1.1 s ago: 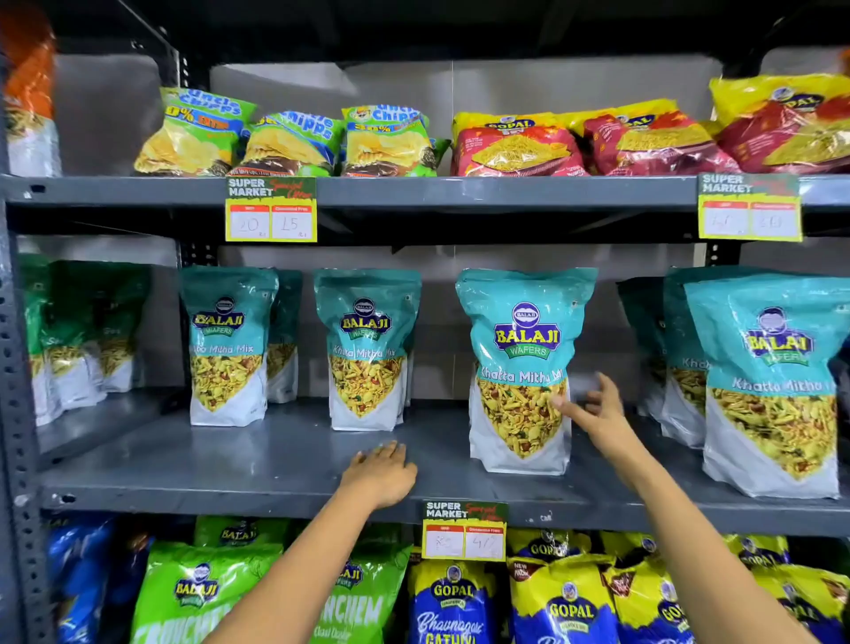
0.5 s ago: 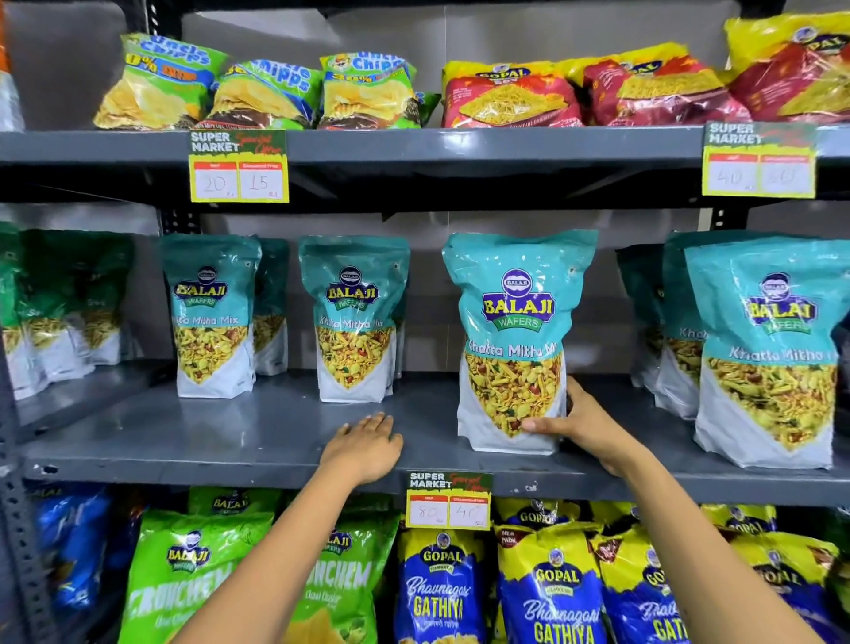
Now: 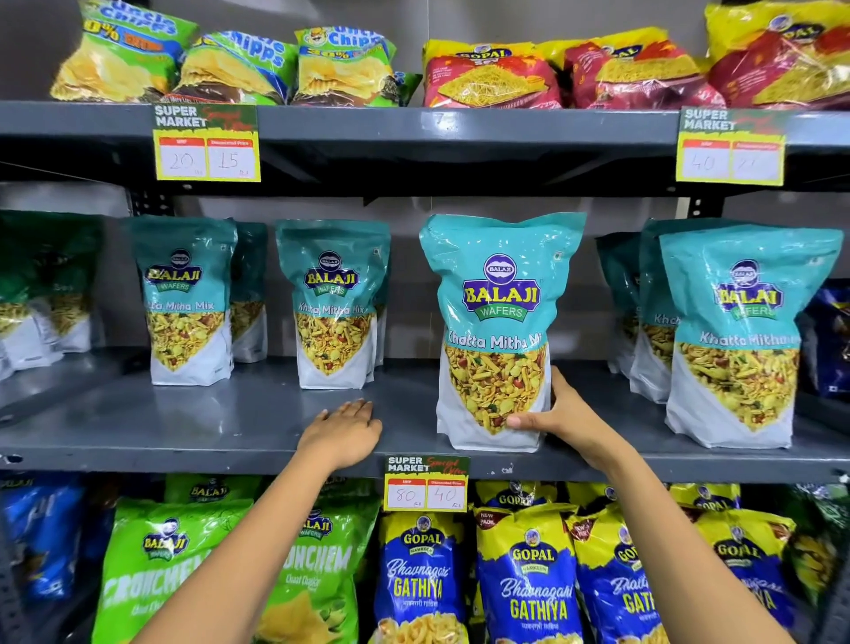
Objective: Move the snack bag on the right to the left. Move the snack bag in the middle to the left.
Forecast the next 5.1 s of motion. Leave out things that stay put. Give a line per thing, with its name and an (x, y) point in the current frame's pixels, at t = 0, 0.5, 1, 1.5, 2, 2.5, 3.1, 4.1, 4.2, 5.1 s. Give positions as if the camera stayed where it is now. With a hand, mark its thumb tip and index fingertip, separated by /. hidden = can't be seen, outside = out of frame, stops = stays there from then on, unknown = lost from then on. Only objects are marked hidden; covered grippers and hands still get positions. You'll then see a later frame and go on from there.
teal Balaji snack bag: (497, 332) (497, 335) (493, 333) (493, 330) (498, 329) (538, 328) stops
teal Balaji snack bag: (333, 304) (333, 304) (333, 304) (333, 304) (333, 304) (333, 304) (335, 304) (311, 320) (310, 320) (305, 323)
left hand: (375, 417)/(369, 398) (375, 417)/(371, 398) (376, 417)/(371, 398) (376, 417)/(370, 398) (377, 419)/(369, 399) (247, 415)/(247, 396) (236, 415)/(239, 397) (225, 416)/(237, 397) (226, 417)/(237, 397) (216, 416)/(227, 399)
right hand: (508, 425)/(520, 365) (512, 436)/(518, 363) (512, 434)/(508, 376) (510, 431)/(509, 375) (513, 432)/(520, 364) (378, 370)/(397, 353) (316, 391)/(352, 355) (292, 425)/(350, 379) (290, 427)/(350, 380) (278, 420)/(350, 361)

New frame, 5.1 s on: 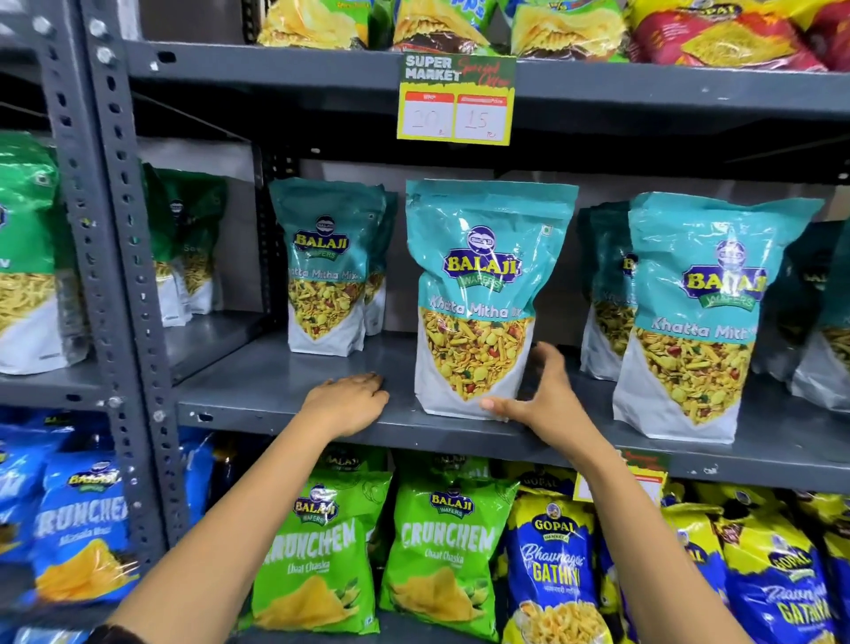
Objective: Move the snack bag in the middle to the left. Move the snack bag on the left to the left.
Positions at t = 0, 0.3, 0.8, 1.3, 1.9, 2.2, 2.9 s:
teal Balaji snack bag: (325, 267) (325, 267) (327, 268) (333, 270) (320, 282) (309, 287) (308, 288)
left hand: (383, 389)/(380, 372) (298, 382)/(302, 367) (251, 380)/(251, 365) (260, 382)/(256, 362) (281, 389)/(247, 376) (275, 390)/(267, 371) (275, 384)/(262, 366)
right hand: (479, 400)/(528, 343) (407, 352)/(434, 321) (317, 348)/(362, 316) (317, 355)/(361, 319) (304, 385)/(355, 337) (299, 394)/(344, 345) (302, 395)/(339, 350)

